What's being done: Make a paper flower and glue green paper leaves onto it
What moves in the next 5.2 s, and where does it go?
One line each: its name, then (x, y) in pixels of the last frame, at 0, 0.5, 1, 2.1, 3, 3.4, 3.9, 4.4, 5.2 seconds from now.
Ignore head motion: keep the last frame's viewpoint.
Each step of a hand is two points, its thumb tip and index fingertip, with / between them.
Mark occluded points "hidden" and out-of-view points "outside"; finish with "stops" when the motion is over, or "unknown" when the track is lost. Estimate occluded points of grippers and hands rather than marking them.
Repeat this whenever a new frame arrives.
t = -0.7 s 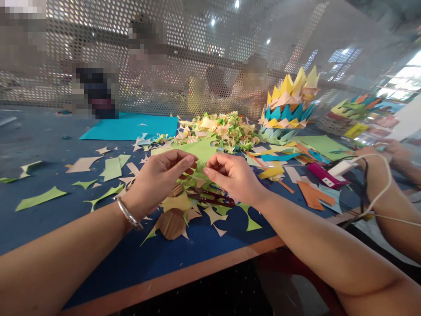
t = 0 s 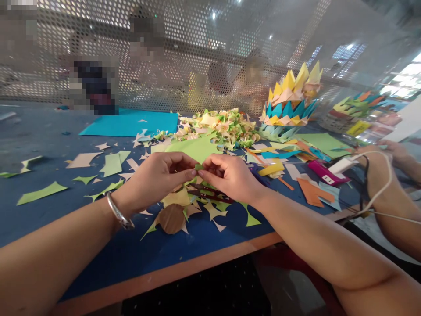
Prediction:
small green paper leaf: (199, 168) (197, 171) (193, 177) (172, 169) (177, 179) (148, 154) (122, 148) (138, 145) (166, 168)
red-handled scissors: (213, 193) (213, 193) (213, 193) (210, 189) (213, 179) (210, 168) (209, 169) (207, 168) (198, 164)
left hand: (200, 172)/(199, 172) (201, 168)/(196, 171) (195, 172)/(190, 172) (176, 164)/(172, 168) (175, 177)/(177, 178) (146, 154)/(150, 152) (120, 139)/(126, 138) (139, 147)/(141, 132) (162, 165)/(170, 152)
right hand: (193, 176)/(205, 178) (194, 178)/(206, 180) (197, 175)/(202, 178) (215, 195)/(221, 196) (211, 173)/(223, 177) (212, 165)/(220, 172) (211, 170)/(218, 175) (210, 168)/(218, 174) (182, 180)/(193, 179)

